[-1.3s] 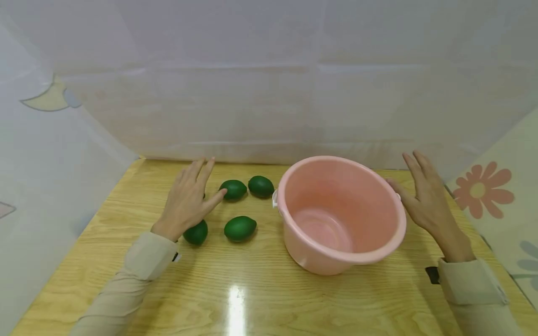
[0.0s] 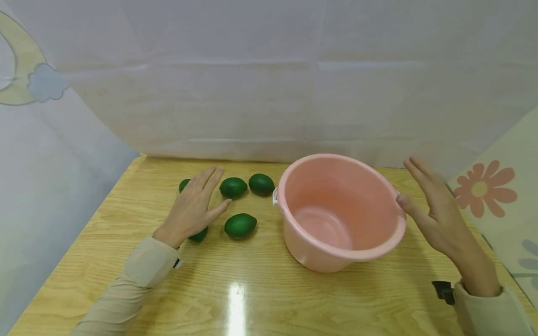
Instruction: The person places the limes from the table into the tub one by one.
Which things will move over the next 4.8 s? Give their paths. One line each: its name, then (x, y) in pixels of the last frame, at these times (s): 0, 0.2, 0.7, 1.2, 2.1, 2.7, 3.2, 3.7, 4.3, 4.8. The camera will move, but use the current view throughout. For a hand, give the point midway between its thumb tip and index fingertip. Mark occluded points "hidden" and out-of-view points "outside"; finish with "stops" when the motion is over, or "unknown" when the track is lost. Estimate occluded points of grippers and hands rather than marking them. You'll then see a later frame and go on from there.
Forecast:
left hand: (231, 185) (232, 187) (235, 191) (239, 196) (245, 205) (249, 212) (249, 217) (253, 219) stops
right hand: (411, 179) (405, 183) (397, 191) (392, 197) (384, 203) (383, 205) stops

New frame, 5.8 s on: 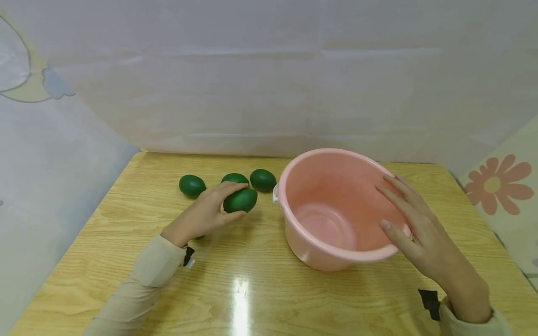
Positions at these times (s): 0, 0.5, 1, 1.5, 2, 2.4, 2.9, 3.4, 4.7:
green lime: (240, 201) (239, 193) (245, 185) (250, 181) (259, 176) (274, 173) (292, 175) (308, 178) (315, 191)
left hand: (252, 201) (252, 193) (256, 185) (260, 181) (272, 177) (287, 174) (304, 175) (322, 180) (327, 191)

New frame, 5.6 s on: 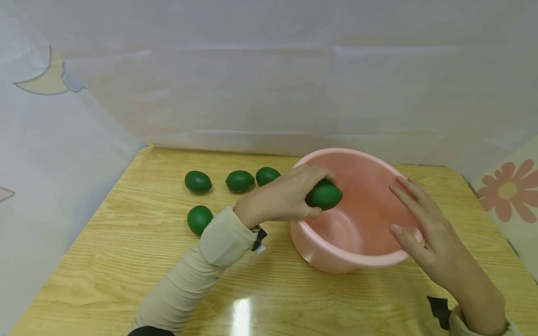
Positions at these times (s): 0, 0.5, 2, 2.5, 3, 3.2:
green lime: (324, 195) (323, 196) (348, 249) stops
left hand: (334, 198) (334, 199) (334, 189) (317, 183) (295, 178) (285, 178)

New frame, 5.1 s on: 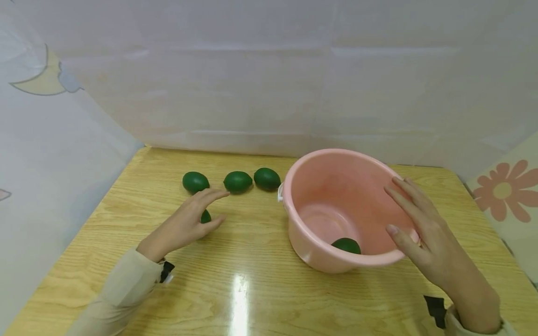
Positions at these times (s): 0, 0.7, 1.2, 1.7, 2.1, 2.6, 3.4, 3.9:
green lime: (203, 218) (203, 218) (203, 218) (201, 220) (201, 219) (206, 215) (216, 210) (223, 206)
left hand: (231, 206) (219, 217) (212, 221) (211, 220) (212, 219) (215, 215) (226, 210) (234, 208)

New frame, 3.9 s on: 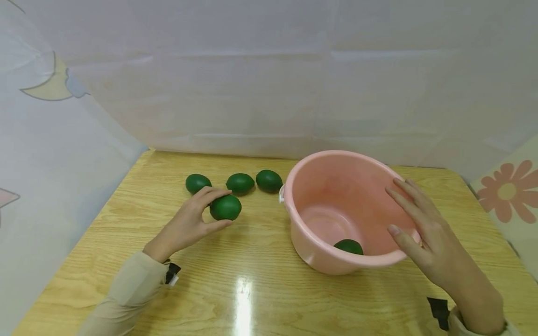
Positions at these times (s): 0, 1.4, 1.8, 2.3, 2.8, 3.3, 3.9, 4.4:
green lime: (225, 207) (248, 180) (257, 176) (269, 173) (286, 176) (301, 178) (315, 182) (322, 185)
left hand: (236, 210) (260, 183) (268, 179) (281, 176) (298, 178) (313, 180) (327, 183) (334, 187)

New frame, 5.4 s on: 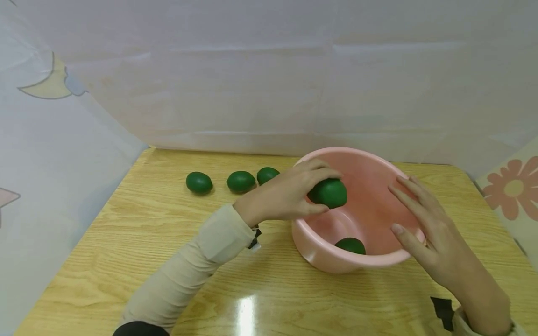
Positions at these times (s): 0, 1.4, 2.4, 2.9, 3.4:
green lime: (328, 192) (323, 207) (326, 222) stops
left hand: (341, 194) (338, 197) (343, 189) (327, 180) (312, 174)

